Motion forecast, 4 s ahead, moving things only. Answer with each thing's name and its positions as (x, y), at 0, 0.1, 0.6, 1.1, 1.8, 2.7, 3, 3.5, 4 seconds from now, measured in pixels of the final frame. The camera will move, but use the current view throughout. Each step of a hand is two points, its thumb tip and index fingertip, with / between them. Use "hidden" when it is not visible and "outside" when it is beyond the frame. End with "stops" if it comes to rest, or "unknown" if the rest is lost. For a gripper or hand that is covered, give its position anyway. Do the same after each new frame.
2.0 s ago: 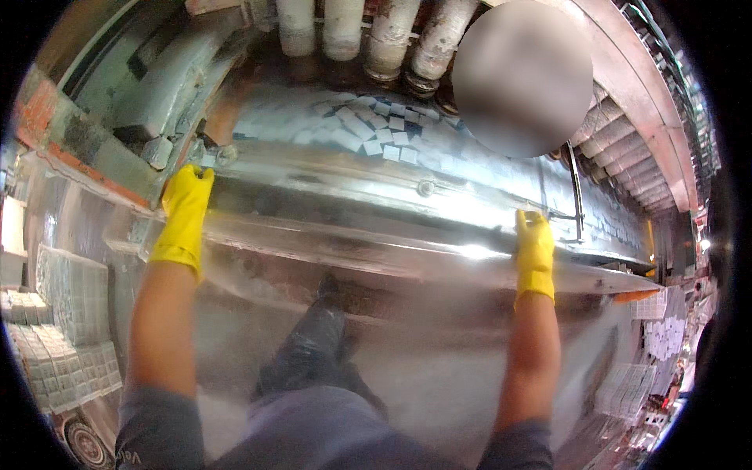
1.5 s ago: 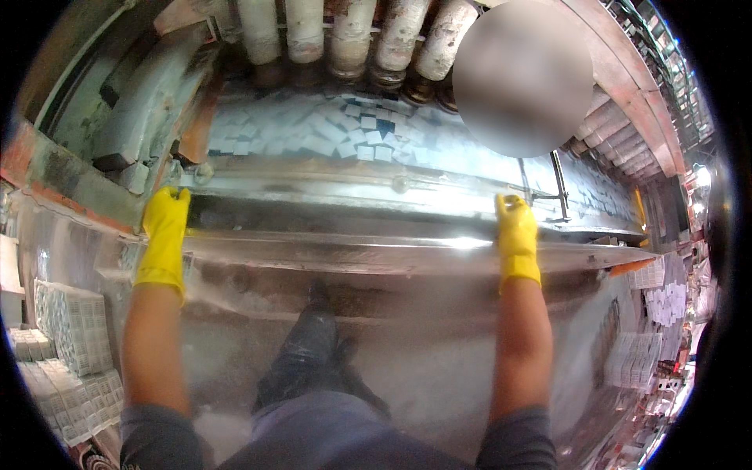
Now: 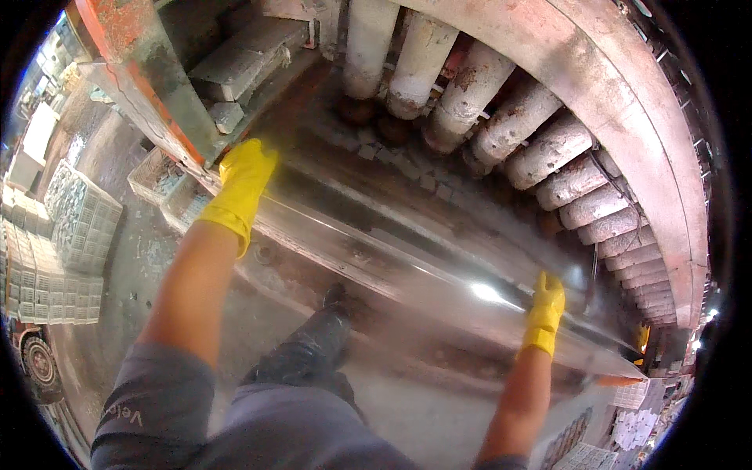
left hand: (273, 151)/(258, 147) (273, 149)/(258, 146) (280, 141)/(264, 140) (280, 136)/(265, 135) (263, 151)/(249, 147) stops
right hand: (542, 271)/(544, 276) (542, 267)/(543, 273) (546, 258)/(549, 262) (545, 255)/(549, 259) (537, 269)/(543, 273) stops

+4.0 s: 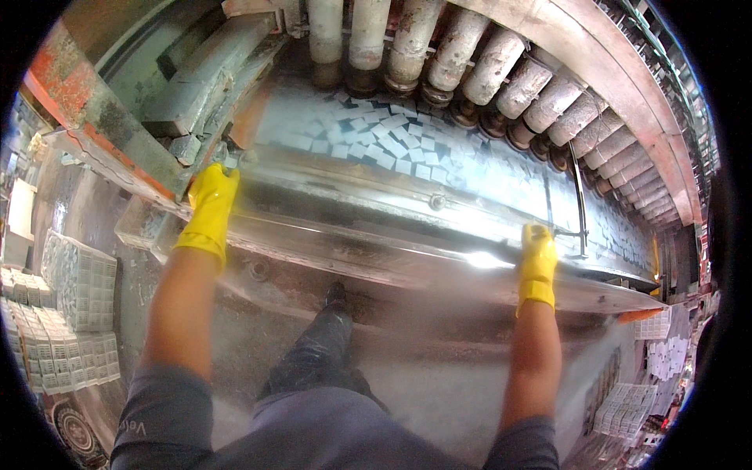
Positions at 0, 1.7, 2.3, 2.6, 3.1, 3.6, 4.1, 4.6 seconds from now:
left hand: (236, 170)/(222, 172) (240, 168)/(226, 168) (249, 160)/(234, 162) (242, 158)/(226, 159) (229, 159)/(215, 161) (221, 159)/(207, 160) (218, 171)/(205, 171) (240, 170)/(226, 170)
right hand: (526, 225)/(532, 229) (531, 219)/(535, 222) (538, 217)/(543, 220) (531, 213)/(538, 215) (520, 211)/(527, 213) (518, 206)/(524, 210) (516, 208)/(522, 211) (540, 216)/(543, 218)

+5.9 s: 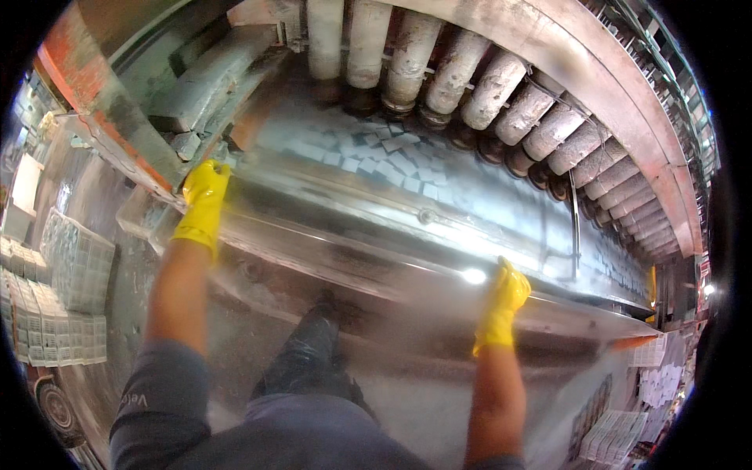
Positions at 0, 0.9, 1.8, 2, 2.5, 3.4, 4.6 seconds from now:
left hand: (225, 165)/(215, 165) (250, 174)/(236, 171) (257, 175)/(241, 172) (258, 175)/(241, 174) (255, 176)/(240, 175) (249, 175)/(235, 173) (250, 178)/(234, 175)
right hand: (501, 265)/(503, 257) (509, 263)/(510, 258) (515, 265)/(515, 258) (517, 266)/(516, 258) (514, 265)/(514, 256) stops

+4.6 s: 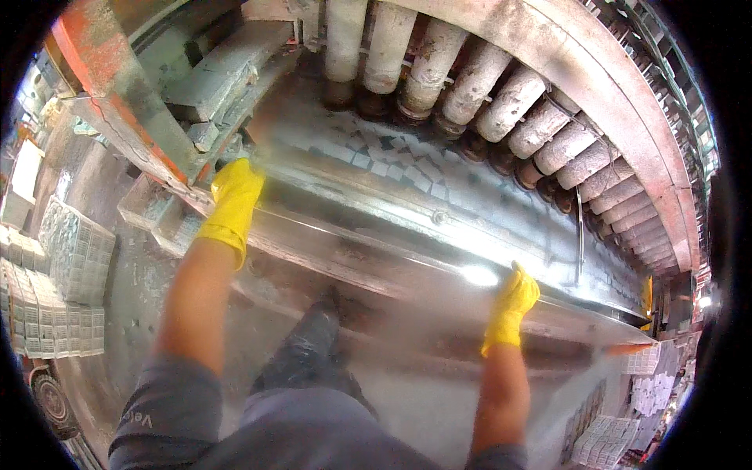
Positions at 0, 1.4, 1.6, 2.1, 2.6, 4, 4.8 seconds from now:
left hand: (261, 171)/(245, 169) (268, 171)/(252, 168) (269, 165)/(252, 162) (285, 177)/(268, 168) (315, 195)/(303, 183) (315, 172)/(311, 160) (302, 150)/(303, 135)
right hand: (515, 270)/(516, 263) (519, 270)/(520, 263) (522, 268)/(522, 260) (525, 270)/(524, 265) (494, 256)/(501, 253) (506, 260)/(511, 263) (495, 300)/(500, 297)

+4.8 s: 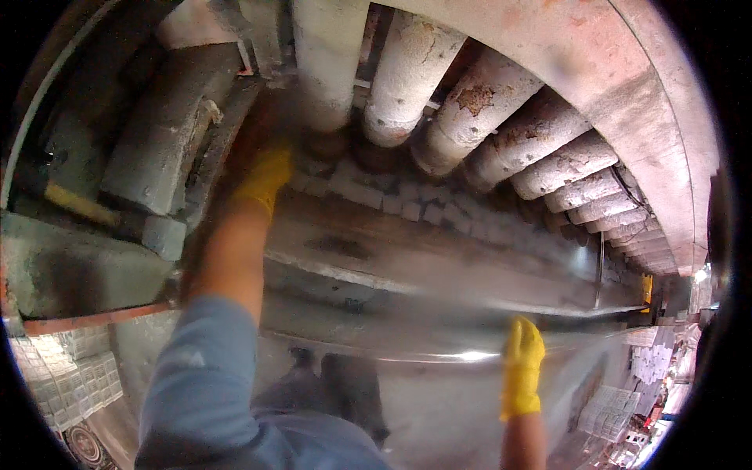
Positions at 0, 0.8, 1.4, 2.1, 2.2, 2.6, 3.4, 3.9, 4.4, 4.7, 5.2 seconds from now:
left hand: (290, 161)/(288, 141) (297, 173)/(284, 147) (296, 174)/(277, 148) (292, 192)/(273, 160) (293, 193)/(276, 162) (290, 239)/(278, 212) (278, 216)/(274, 200) (284, 202)/(278, 186) (284, 190)/(278, 176) (283, 191)/(278, 176) (277, 207)/(271, 193)
right hand: (515, 323)/(518, 315) (513, 329)/(517, 320) (512, 327)/(516, 319) (510, 313)/(514, 306) (509, 309)/(513, 303) (508, 301)/(513, 294) (522, 269)/(521, 276) (523, 263)/(528, 265) (523, 257)/(528, 258) (521, 269)/(528, 260) (524, 266)/(525, 272)

